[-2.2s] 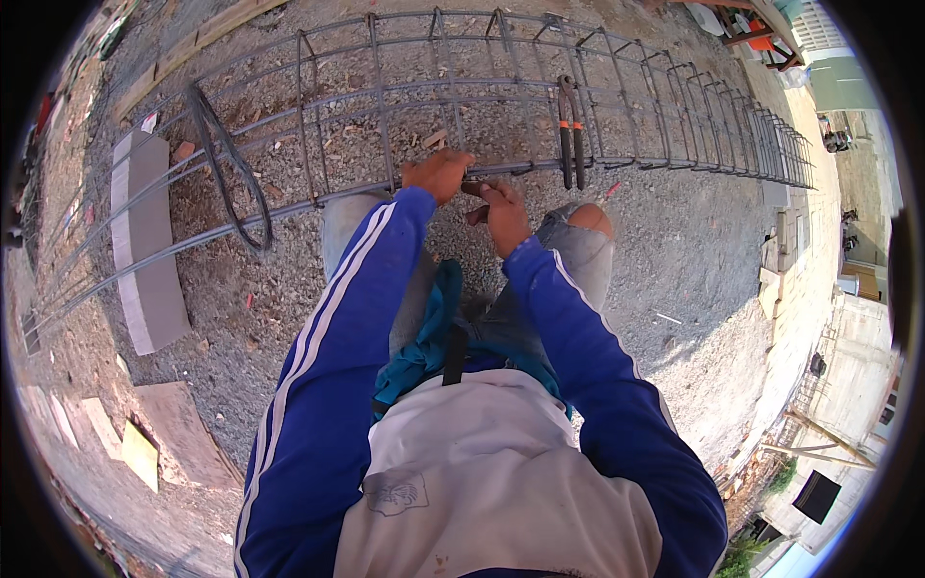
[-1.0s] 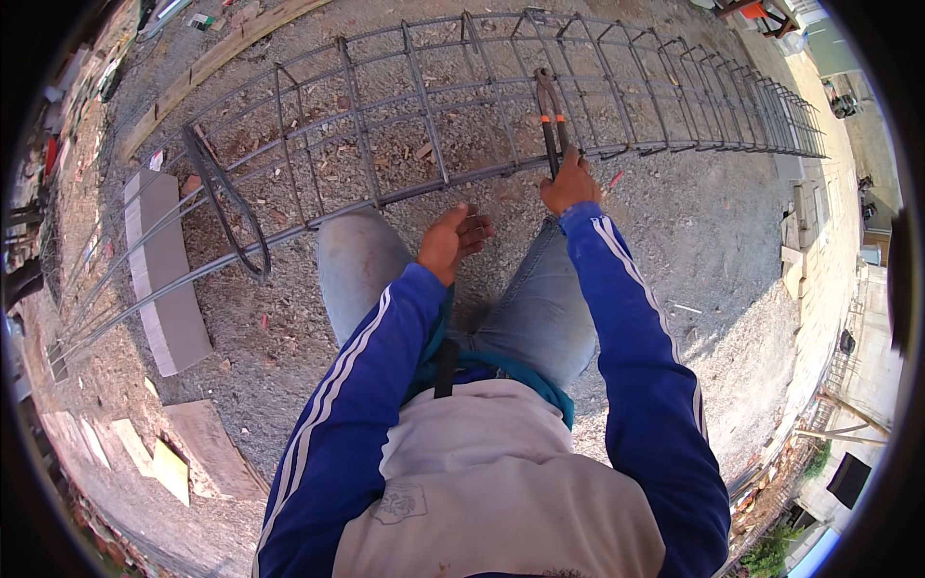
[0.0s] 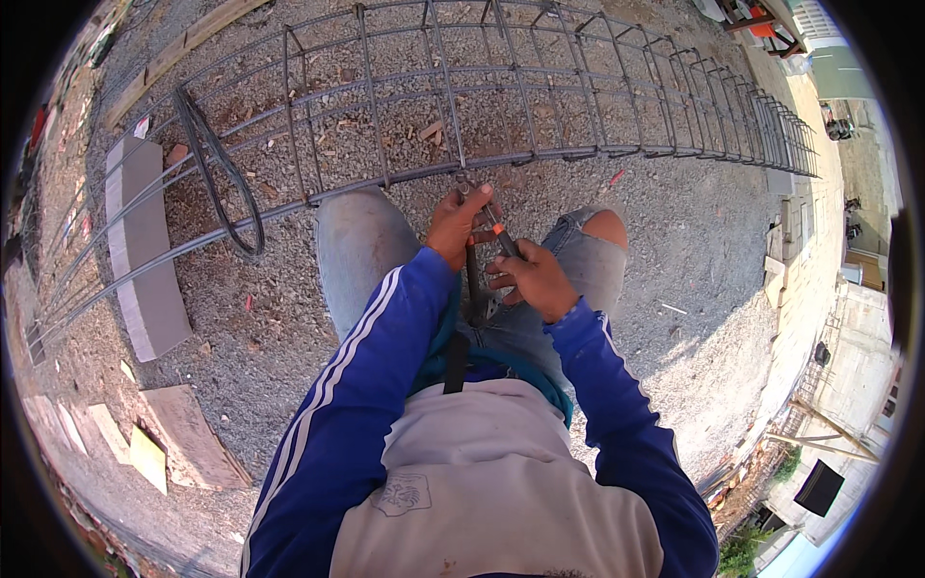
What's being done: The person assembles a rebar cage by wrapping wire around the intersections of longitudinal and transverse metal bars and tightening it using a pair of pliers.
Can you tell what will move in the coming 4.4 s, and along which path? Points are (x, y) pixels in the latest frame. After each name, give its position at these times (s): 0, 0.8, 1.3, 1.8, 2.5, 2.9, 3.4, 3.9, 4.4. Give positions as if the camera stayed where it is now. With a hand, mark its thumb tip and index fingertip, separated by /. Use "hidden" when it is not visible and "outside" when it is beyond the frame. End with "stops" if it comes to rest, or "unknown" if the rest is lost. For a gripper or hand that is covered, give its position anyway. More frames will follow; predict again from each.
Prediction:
pliers with black and orange handles: (484, 233) (483, 232) (485, 229) (488, 232) (488, 232) (489, 231) (477, 237) (497, 228) (515, 170)
left hand: (476, 181)/(485, 188) (493, 180)/(495, 191) (491, 179)/(493, 190) (497, 184)/(496, 196) (492, 181)/(500, 199) (495, 186)/(499, 193) (484, 192)/(490, 196) (498, 177)/(501, 194) (497, 143)/(510, 152)
right hand: (501, 258)/(499, 262) (501, 255)/(505, 268) (507, 253)/(512, 263) (497, 284)/(520, 248) (490, 284)/(478, 283) (479, 269)/(483, 274) (466, 271)/(463, 273) (508, 256)/(517, 259) (574, 194)/(564, 157)

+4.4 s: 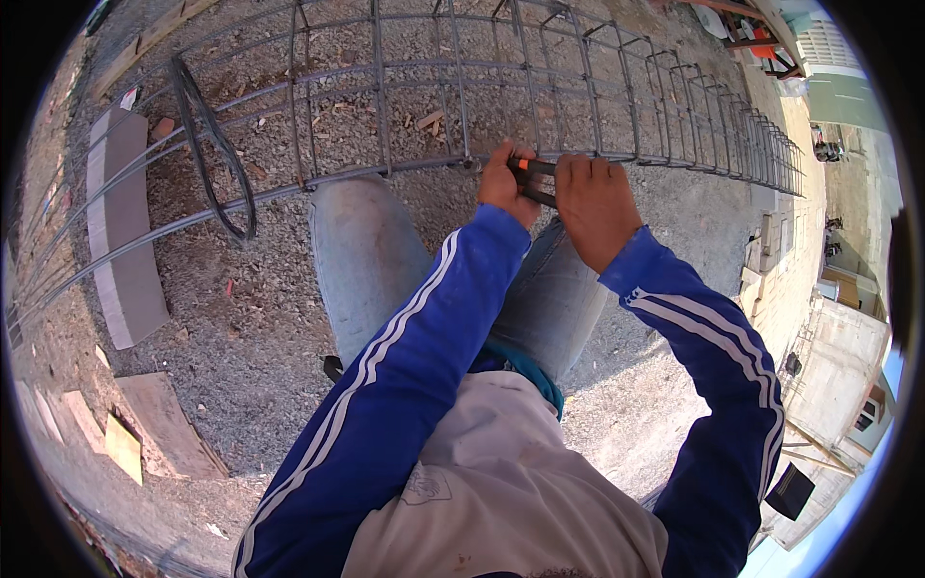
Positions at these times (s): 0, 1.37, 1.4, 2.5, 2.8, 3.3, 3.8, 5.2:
pliers with black and orange handles: (523, 171) (472, 234) (470, 236) (464, 224) (470, 216) (512, 96) stops
thin piece of tie wire: hidden hidden hidden (441, 191) (428, 209) (424, 203) (432, 185) (384, 168)
left hand: (503, 141)/(516, 151) (488, 195)/(478, 207) (488, 197)/(481, 208) (451, 189)/(451, 181) (424, 199)/(423, 195) (422, 202)/(424, 198) (424, 181)/(426, 176) (403, 157)/(378, 176)
right hand: (578, 199)/(574, 163) (450, 273)/(454, 274) (448, 275)/(451, 277) (457, 265)/(456, 269) (462, 258)/(453, 251) (508, 142)/(530, 112) (438, 203)/(426, 204) (531, 129)/(527, 113)

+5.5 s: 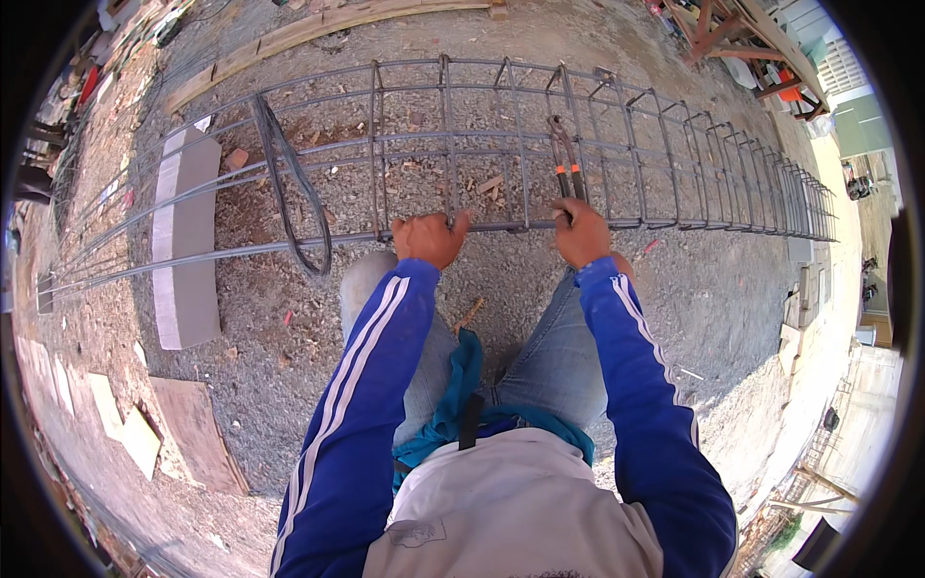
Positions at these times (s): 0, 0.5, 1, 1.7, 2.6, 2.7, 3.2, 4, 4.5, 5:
left hand: (465, 215)/(442, 234) (457, 216)/(438, 231) (455, 247)/(445, 244) (461, 255)/(468, 261) (452, 256)/(461, 260) (450, 254)/(460, 258) (437, 223)/(432, 223) (449, 205)/(434, 220) (464, 216)/(446, 224) (458, 224)/(445, 232)
right hand: (563, 214)/(557, 204) (541, 203)/(534, 194) (483, 220)/(474, 218) (471, 216)/(473, 216) (465, 222)/(468, 215) (462, 226)/(467, 220) (454, 228)/(468, 224) (453, 228)/(463, 229) (450, 256)/(463, 235) (471, 236)/(467, 227)

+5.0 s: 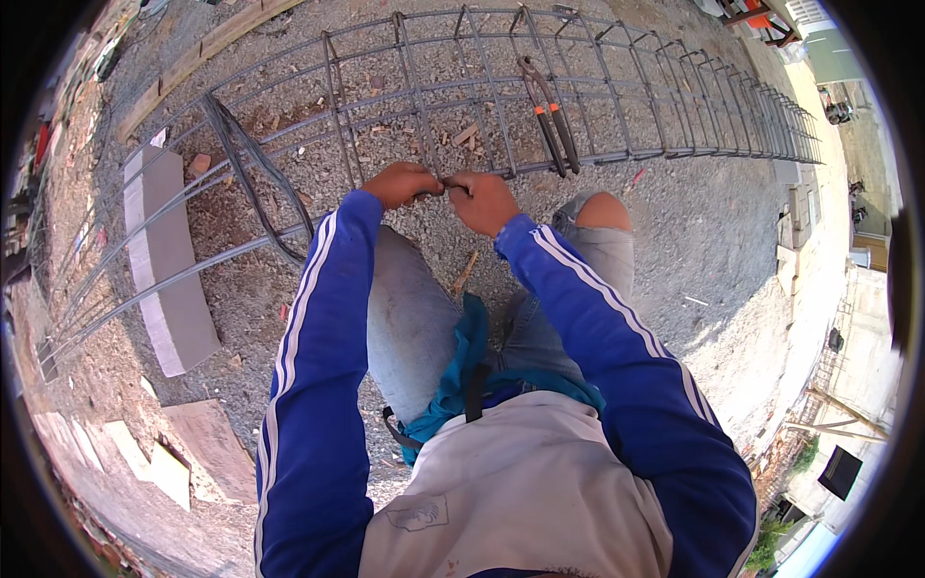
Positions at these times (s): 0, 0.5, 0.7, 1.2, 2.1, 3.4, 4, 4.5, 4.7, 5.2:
left hand: (440, 180)/(429, 191) (438, 201)/(438, 191) (436, 198)/(436, 190) (426, 182)/(425, 185) (449, 217)/(445, 222) (447, 203)/(452, 205) (452, 205)/(455, 208) (441, 203)/(446, 206) (437, 203)/(437, 204) (422, 181)/(418, 180)
right hand: (456, 190)/(451, 181) (456, 186)/(452, 184) (457, 189)/(452, 184) (453, 193)/(446, 186) (449, 170)/(450, 167) (441, 169)/(442, 166) (445, 169)/(449, 172) (439, 179)/(451, 177) stops

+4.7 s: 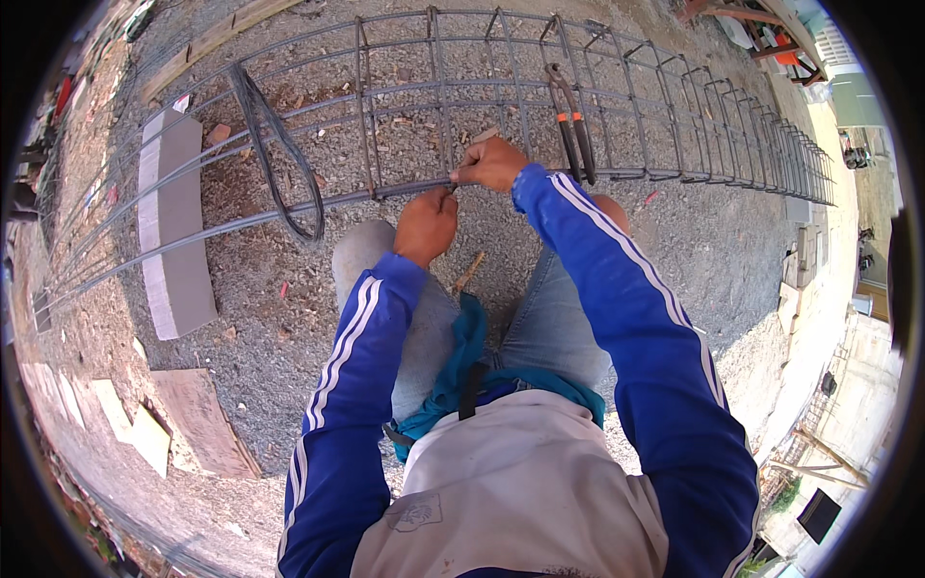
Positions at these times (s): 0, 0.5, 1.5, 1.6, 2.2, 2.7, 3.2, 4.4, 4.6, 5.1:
thin piece of tie wire: (449, 189) (448, 178) (454, 178) (454, 178) (450, 188) (444, 197) (435, 206) (460, 193) (453, 195) (452, 195)
left hand: (451, 198)/(451, 199) (439, 174)/(434, 174) (459, 159)/(435, 188) (460, 164)/(443, 189) (458, 165)/(434, 191) (452, 166)/(424, 190) (447, 172)/(417, 195) (465, 169)/(450, 196) (463, 166)/(441, 186) (467, 163)/(453, 175)
right hand: (454, 181)/(465, 177) (452, 178)/(464, 180) (456, 181)/(464, 183) (457, 181)/(463, 181) (448, 200)/(458, 187) (444, 205)/(455, 209) (436, 207)/(430, 215) (447, 216)/(473, 193) (449, 209)/(462, 197) (457, 211)/(448, 201)

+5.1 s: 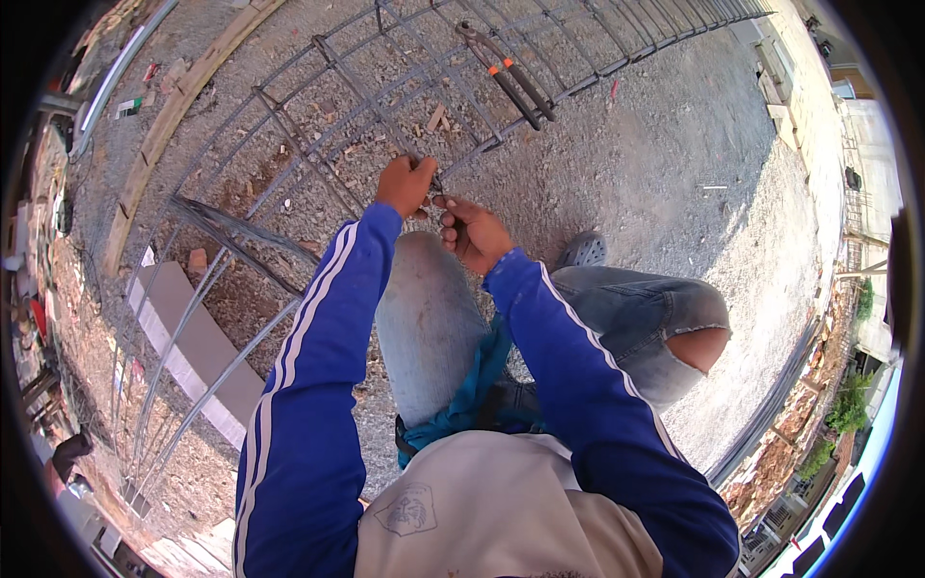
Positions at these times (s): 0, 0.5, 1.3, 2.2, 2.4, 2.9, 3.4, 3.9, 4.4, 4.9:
pliers with black and orange handles: (502, 68) (499, 70) (502, 232) (487, 195) (475, 189) (485, 243) (484, 227) (494, 212) (469, 132) (496, 170)
left hand: (432, 159)/(426, 175) (428, 163)/(412, 165) (435, 162)/(417, 164) (428, 156)/(406, 152) (434, 153)/(411, 147) (435, 157)/(415, 153) (430, 158)/(404, 151) (467, 167)/(483, 163) (441, 131)/(453, 125) (458, 139)/(480, 146)
right hand: (450, 207)/(436, 203) (506, 102)/(522, 71) (514, 262)/(504, 238) (538, 227)/(526, 195) (512, 186)/(488, 149) (487, 287)/(500, 263) (500, 259)/(524, 247) (514, 260)/(546, 260) (495, 91)/(479, 83) (532, 193)/(561, 196)

